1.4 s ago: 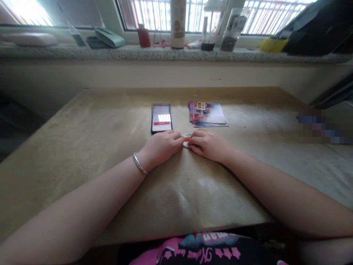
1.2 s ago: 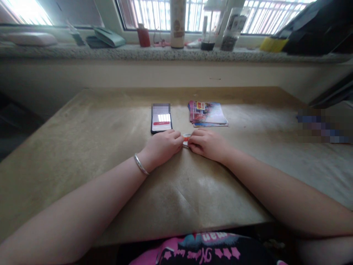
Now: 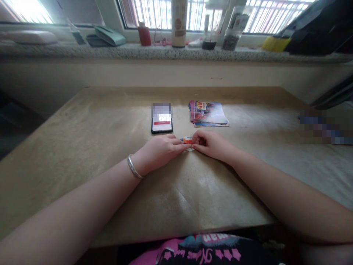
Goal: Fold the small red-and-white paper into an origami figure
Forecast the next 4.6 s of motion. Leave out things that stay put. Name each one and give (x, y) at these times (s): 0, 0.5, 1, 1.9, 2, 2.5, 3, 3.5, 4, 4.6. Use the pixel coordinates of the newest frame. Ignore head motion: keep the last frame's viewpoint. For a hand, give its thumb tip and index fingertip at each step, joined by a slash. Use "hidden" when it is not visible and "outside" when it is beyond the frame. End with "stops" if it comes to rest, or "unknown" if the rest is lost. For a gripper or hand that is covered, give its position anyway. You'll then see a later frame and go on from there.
left hand: (181, 150)/(191, 146) (184, 150)/(188, 147) (183, 148)/(184, 149) (184, 149)/(182, 151) (183, 149)/(183, 149) (182, 149)/(189, 147) stops

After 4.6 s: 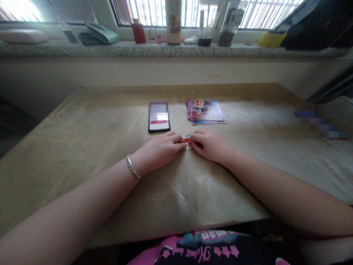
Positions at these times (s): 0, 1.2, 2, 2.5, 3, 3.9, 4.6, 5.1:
left hand: (180, 148)/(187, 146) (175, 150)/(179, 150) (174, 149)/(176, 150) (179, 150)/(187, 147) (180, 150)/(186, 148) (183, 150)/(190, 146) (181, 150)/(188, 143) (178, 147)/(186, 145)
right hand: (192, 144)/(191, 146) (200, 146)/(194, 148) (205, 146)/(199, 149) (201, 142)/(198, 148) (195, 141)/(191, 139) (198, 146)/(187, 144) (190, 152)/(191, 146) (189, 148)/(186, 145)

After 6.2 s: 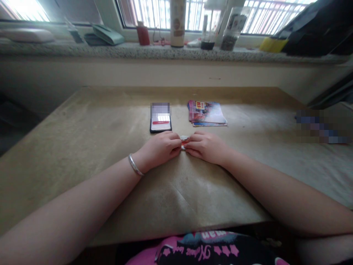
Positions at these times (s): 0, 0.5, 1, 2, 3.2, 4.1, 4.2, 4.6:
right hand: (186, 151)/(186, 150) (186, 147)/(187, 148) (187, 150)/(186, 149) (190, 146)/(190, 145) stops

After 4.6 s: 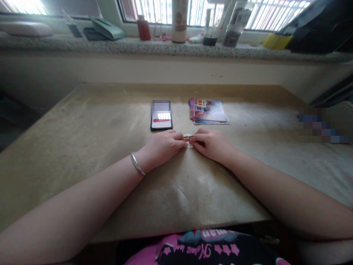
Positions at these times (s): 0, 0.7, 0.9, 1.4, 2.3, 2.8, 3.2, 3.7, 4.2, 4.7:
left hand: (183, 146)/(185, 147) (181, 145)/(185, 147) (182, 145)/(184, 147) (177, 146)/(181, 149) (181, 147)/(188, 146) (177, 147)/(182, 148) (175, 146)/(179, 149) (180, 144)/(183, 140) (184, 146)/(186, 135) (183, 144)/(183, 141)
right hand: (193, 142)/(191, 144) (196, 144)/(190, 146) (197, 144)/(192, 146) (202, 144)/(196, 146) (203, 144)/(198, 147) (204, 144)/(198, 147) (206, 144)/(202, 147) (194, 142)/(192, 135) (195, 145)/(194, 139) (193, 141)/(193, 142)

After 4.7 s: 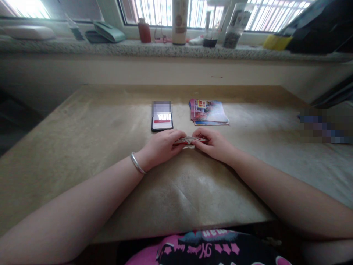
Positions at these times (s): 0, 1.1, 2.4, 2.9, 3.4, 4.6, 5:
left hand: (183, 145)/(184, 141) (183, 147)/(185, 149) (184, 146)/(186, 146) (183, 146)/(185, 146) (182, 148)/(190, 145) (185, 148)/(187, 146) (185, 147)/(186, 147)
right hand: (194, 142)/(194, 142) (196, 147)/(194, 149) (191, 149)/(190, 145) (192, 143)/(192, 145) (191, 141)/(193, 144) (194, 144)/(192, 146) (194, 144)/(192, 146)

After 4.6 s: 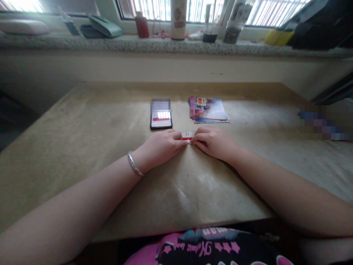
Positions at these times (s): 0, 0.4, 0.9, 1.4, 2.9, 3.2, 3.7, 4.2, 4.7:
left hand: (185, 146)/(186, 144) (184, 145)/(185, 145) (185, 145)/(184, 146) (184, 146)/(180, 148) (179, 145)/(178, 147) (180, 146)/(189, 142) (183, 147)/(185, 144) (186, 148)/(190, 144) (187, 149)/(192, 141)
right hand: (194, 142)/(191, 144) (193, 142)/(191, 144) (195, 143)/(190, 144) (197, 144)/(194, 146) (208, 142)/(203, 144) (201, 136)/(196, 135) (198, 139)/(195, 135) (199, 138)/(192, 137) (202, 137)/(192, 136)

